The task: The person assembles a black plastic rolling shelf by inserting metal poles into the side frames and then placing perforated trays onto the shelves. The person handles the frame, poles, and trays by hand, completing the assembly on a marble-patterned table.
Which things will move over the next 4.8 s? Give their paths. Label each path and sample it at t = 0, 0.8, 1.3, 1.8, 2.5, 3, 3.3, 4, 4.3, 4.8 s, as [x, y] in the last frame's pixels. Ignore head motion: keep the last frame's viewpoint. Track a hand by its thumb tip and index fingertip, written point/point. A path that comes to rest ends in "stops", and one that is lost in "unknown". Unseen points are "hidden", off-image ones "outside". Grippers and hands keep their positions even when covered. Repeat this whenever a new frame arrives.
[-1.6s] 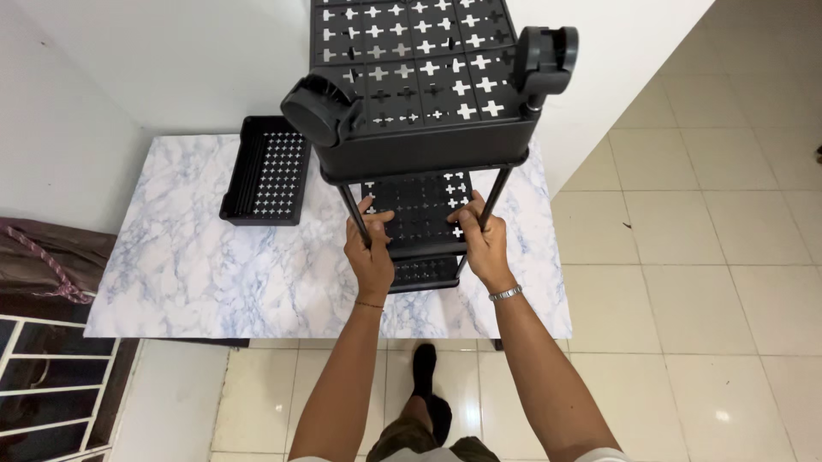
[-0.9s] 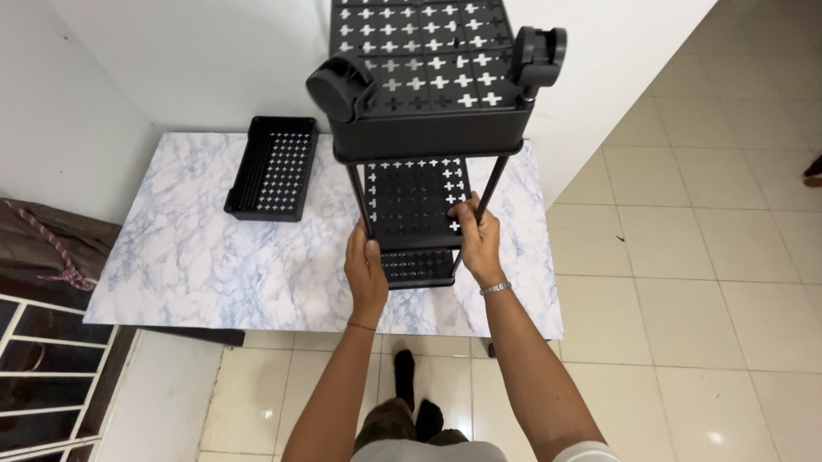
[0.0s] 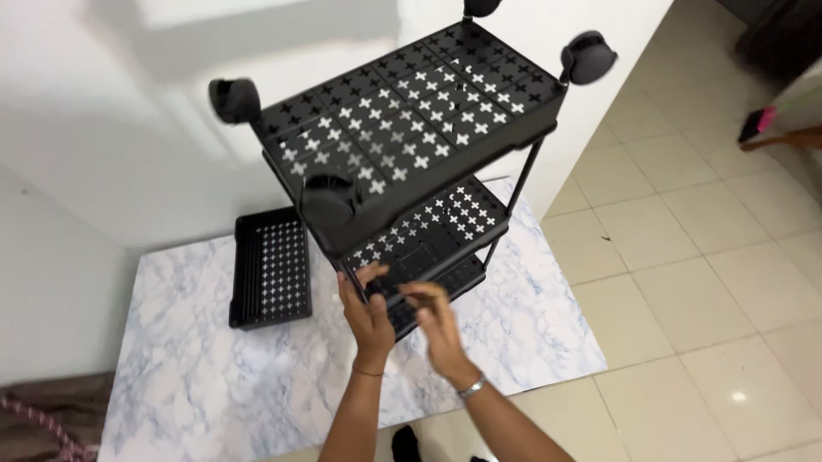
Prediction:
black three-tier rolling shelf: [411, 205] [424, 210] [424, 191] [434, 169] [426, 168] [425, 174] [429, 163] [492, 202] [512, 194] [496, 168]
left hand: [370, 285]/[377, 266] [365, 262]/[383, 273] [358, 226]/[367, 239] [452, 230]/[431, 210] [511, 217]/[507, 211] [498, 234]/[482, 220] [504, 227]/[499, 220] [461, 266]/[440, 237] [474, 254]/[475, 232] [469, 228]/[474, 212]
right hand: [422, 305]/[411, 287] [513, 201]/[510, 218] [511, 208]/[511, 220] [556, 201]/[558, 191] [501, 159]/[496, 168] [501, 162]/[499, 167] [505, 161]/[497, 152] [535, 250]/[540, 223] [547, 239]/[555, 217] [537, 210]/[544, 189]

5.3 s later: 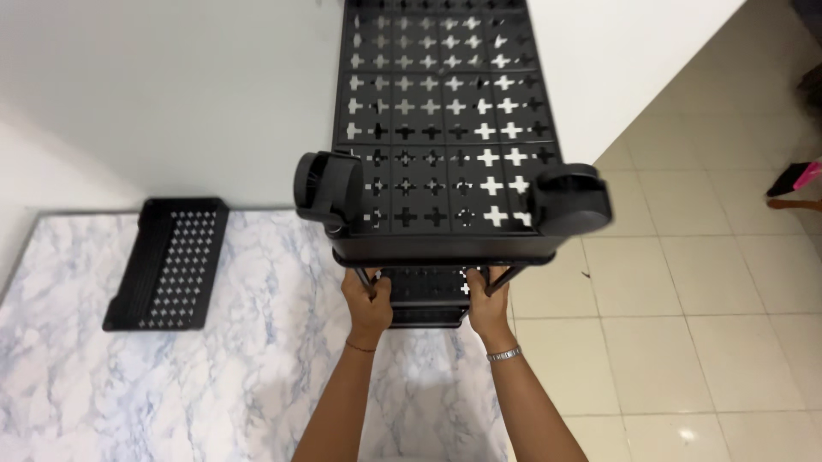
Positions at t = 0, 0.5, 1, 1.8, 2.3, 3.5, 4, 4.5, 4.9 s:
black three-tier rolling shelf: [434, 212] [438, 220] [453, 202] [442, 198] [449, 199] [402, 372] [420, 378] [415, 353] [412, 338]
left hand: [381, 277]/[383, 262] [386, 283]/[374, 263] [401, 270]/[397, 244] [375, 129]/[366, 106] [388, 117]/[383, 112] [294, 314]/[307, 292] [319, 328]/[324, 313] [328, 298]/[330, 287] [331, 276]/[331, 264]
right hand: [471, 269]/[473, 251] [473, 280]/[476, 261] [475, 264]/[484, 239] [502, 316]/[529, 306] [497, 298]/[502, 300] [519, 342]/[509, 335] [508, 344]/[493, 343] [514, 335]/[487, 332] [523, 412]/[499, 394]

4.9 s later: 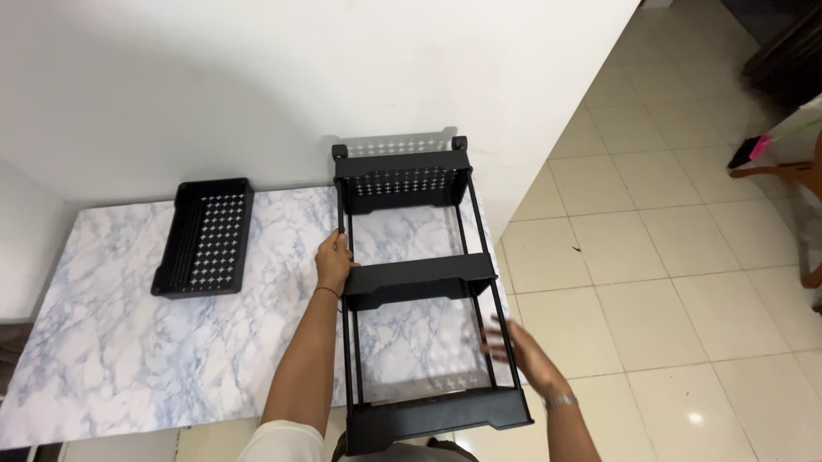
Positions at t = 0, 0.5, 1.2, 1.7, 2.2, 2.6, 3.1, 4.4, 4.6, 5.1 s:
black three-tier rolling shelf: [417, 282] [416, 271] [418, 266] [419, 264] [423, 270] [429, 267] [422, 263] [425, 271] stops
left hand: [344, 234]/[343, 227] [330, 242]/[312, 232] [336, 385]/[349, 367] [351, 377]/[352, 367] [353, 382]/[356, 370] [361, 383]/[364, 371] [343, 380]/[358, 368] outside outside outside
right hand: [515, 321]/[495, 318] [512, 352]/[500, 353] [511, 345]/[501, 348] [518, 341]/[510, 341] [521, 347]/[514, 348] [527, 345]/[520, 344] [559, 340]/[537, 327] outside outside outside

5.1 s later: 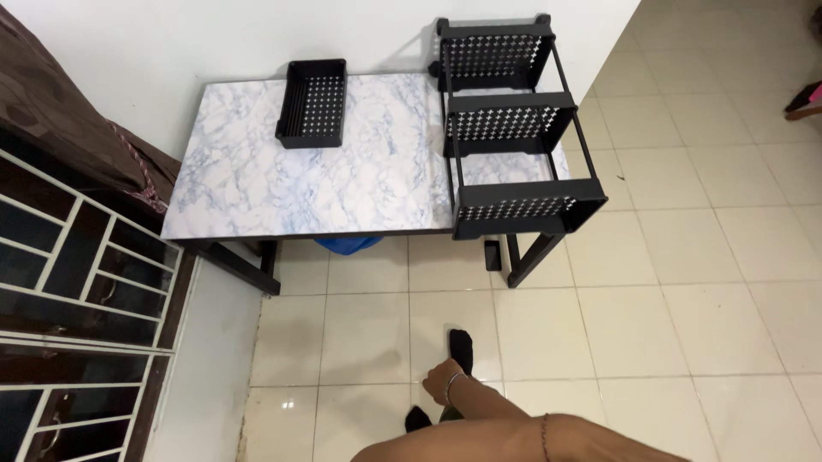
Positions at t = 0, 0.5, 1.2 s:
black three-tier rolling shelf: [506, 123] [506, 123] [499, 106]
left hand: [646, 456]/outside [508, 255]/[511, 279] [450, 225]/[442, 210]
right hand: [441, 391]/[440, 387] [481, 313]/[480, 312] [562, 224]/[566, 221]

